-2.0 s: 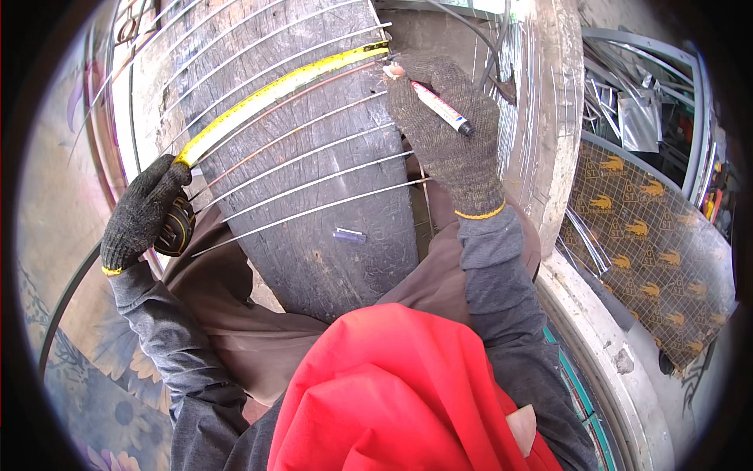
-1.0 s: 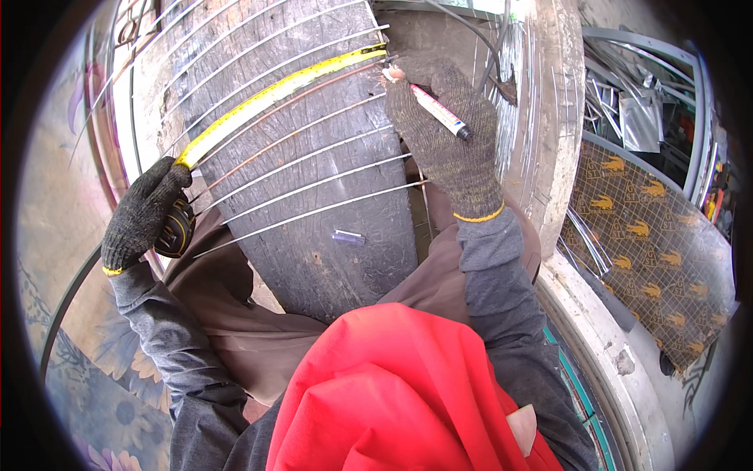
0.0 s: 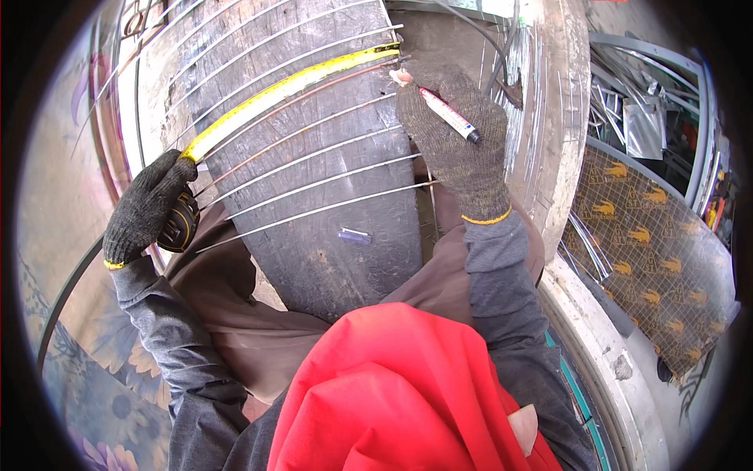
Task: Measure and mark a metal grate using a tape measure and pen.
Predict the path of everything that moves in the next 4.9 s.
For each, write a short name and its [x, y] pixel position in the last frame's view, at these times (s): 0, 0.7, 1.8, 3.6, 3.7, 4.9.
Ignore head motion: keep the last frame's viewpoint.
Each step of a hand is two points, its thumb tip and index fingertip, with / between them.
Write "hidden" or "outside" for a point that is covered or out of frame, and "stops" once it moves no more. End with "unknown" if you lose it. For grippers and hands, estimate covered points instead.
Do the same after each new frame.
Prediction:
white and red marker pen: [447, 113] [436, 122] [435, 121] [416, 137] [415, 135] [409, 126]
right hand: [401, 102]/[408, 77] [394, 104]/[399, 83] [392, 121]/[393, 90] [373, 118]/[376, 90] [372, 120]/[375, 92] [370, 119]/[368, 93]

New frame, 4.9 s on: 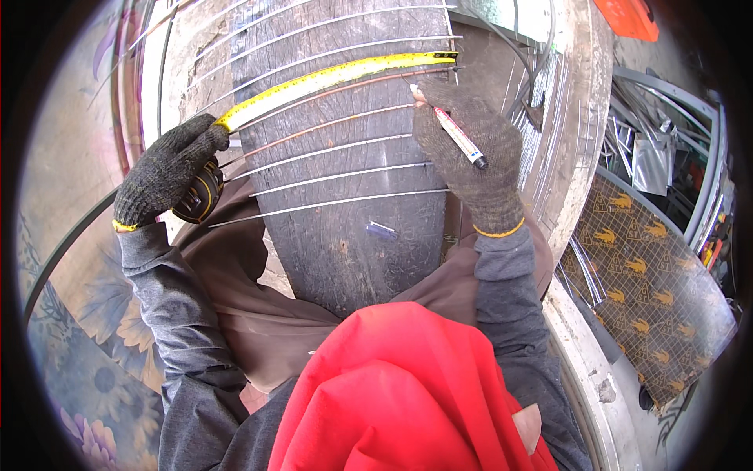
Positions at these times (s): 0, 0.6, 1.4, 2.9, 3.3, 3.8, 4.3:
white and red marker pen: [455, 133] [443, 134] [447, 134] [437, 135] [426, 137] stops
left hand: [218, 134]/[218, 140] [219, 137]/[222, 133] [221, 139]/[222, 133] [215, 142]/[220, 131] [211, 141]/[220, 128] [212, 144]/[221, 124] [204, 150]/[221, 127]
right hand: [419, 120]/[423, 95] [407, 122]/[413, 95] [410, 122]/[414, 100] [406, 130]/[404, 96] [398, 134]/[398, 102] stops

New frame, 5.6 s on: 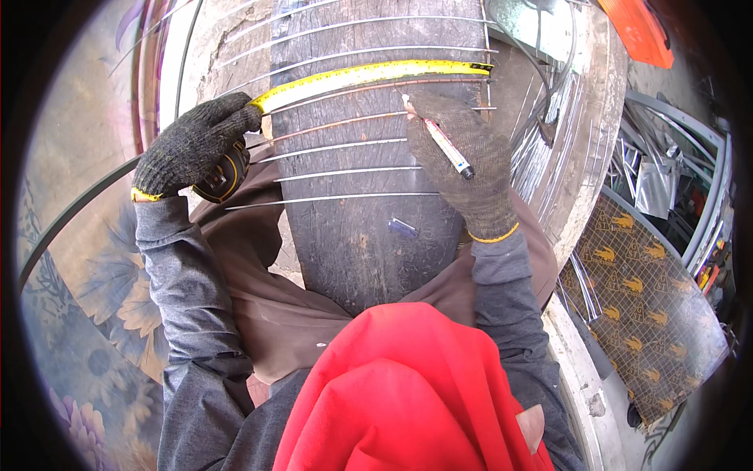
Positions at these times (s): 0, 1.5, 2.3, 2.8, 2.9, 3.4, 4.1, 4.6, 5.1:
white and red marker pen: [445, 144] [434, 145] [423, 143] [421, 142] [424, 144] [418, 146] stops
left hand: [241, 127]/[250, 102] [234, 130]/[258, 115] [242, 126]/[261, 111] [250, 122]/[255, 109] [248, 125]/[254, 108] [243, 131]/[260, 115] [239, 132]/[263, 113] [252, 121]/[260, 109] [240, 133]/[265, 114]
right hand: [412, 136]/[415, 106] [401, 138]/[403, 108] [392, 137]/[394, 106] [392, 140]/[392, 107] [392, 139]/[393, 107] [387, 138]/[387, 111] [382, 133]/[383, 107] stops

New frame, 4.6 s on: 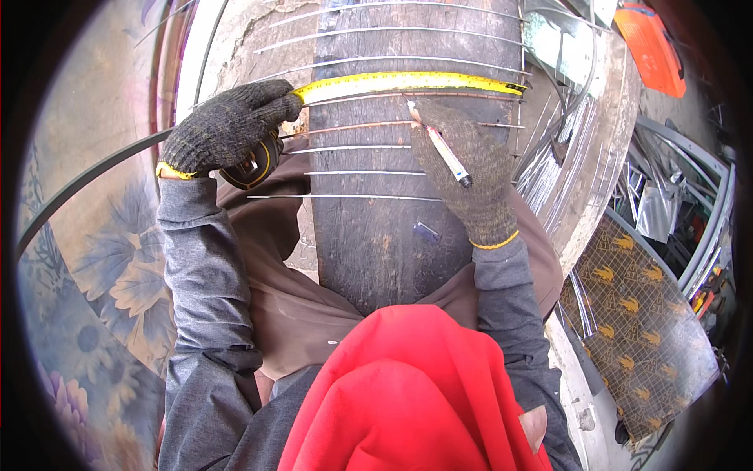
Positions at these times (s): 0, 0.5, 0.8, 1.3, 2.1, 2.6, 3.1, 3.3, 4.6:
yellow and black tape measure: [253, 161] [253, 161] [256, 162] [261, 165] [262, 164] [264, 165] [264, 164] [265, 165] [273, 164]
white and red marker pen: [445, 151] [450, 152] [438, 155] [436, 151] [437, 150] [427, 151] [428, 151] [426, 151] [420, 152]
left hand: [285, 111]/[291, 101] [269, 122]/[297, 105] [272, 120]/[299, 104] [275, 114]/[293, 98] [276, 115]/[297, 95] [275, 116]/[294, 98] [273, 119]/[295, 98] [273, 119]/[295, 99] [281, 118]/[295, 97]
right hand: [418, 138]/[421, 113] [419, 137]/[422, 114] [411, 142]/[414, 115] [408, 142]/[410, 116] [407, 139]/[410, 115] [398, 141]/[399, 114] [399, 144]/[400, 113] [401, 144]/[401, 114] [393, 147]/[392, 115]

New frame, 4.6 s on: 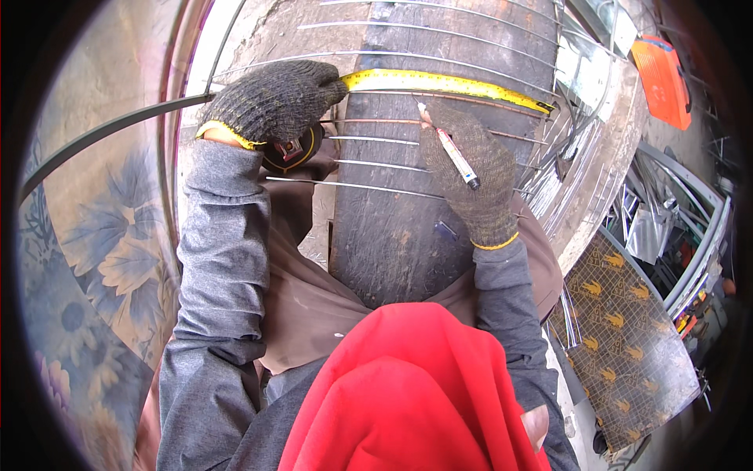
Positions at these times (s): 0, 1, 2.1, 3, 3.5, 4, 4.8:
white and red marker pen: [453, 153] [443, 150] [435, 151] [430, 153] stops
left hand: [308, 100]/[324, 82] [303, 110]/[340, 84] [325, 98]/[340, 85] [319, 101]/[345, 86] [340, 93]/[336, 82] [321, 94]/[342, 82] [303, 107]/[340, 81]
right hand: [426, 145]/[431, 113] [415, 141]/[419, 112] [407, 139]/[408, 109] [401, 141]/[403, 111] [397, 141]/[396, 109] [397, 135]/[396, 110] [400, 139]/[400, 114]

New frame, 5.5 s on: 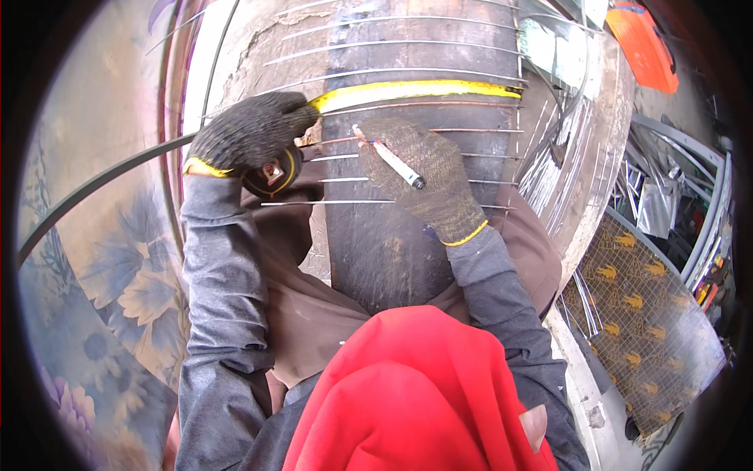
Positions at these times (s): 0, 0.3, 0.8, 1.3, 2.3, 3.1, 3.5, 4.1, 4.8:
yellow and black tape measure: [273, 170] [268, 151] [252, 146] stops
white and red marker pen: [394, 161] [383, 158] [378, 160] [410, 152] [539, 132] [540, 132] [534, 131] [538, 131] [522, 130]
left hand: [299, 121]/[305, 109] [295, 102]/[297, 102] [292, 94]/[275, 109] [295, 82]/[261, 86] [294, 83]/[266, 89] [290, 82]/[265, 95] [292, 82]/[266, 94] [296, 81]/[272, 87] [293, 82]/[267, 94]
right hand: [371, 155]/[369, 135] [359, 153]/[362, 130] [357, 154]/[358, 132] [388, 138]/[392, 115] [517, 98]/[522, 90] [519, 99]/[521, 97] [506, 104]/[516, 89] [510, 102]/[517, 89] [495, 107]/[505, 92]

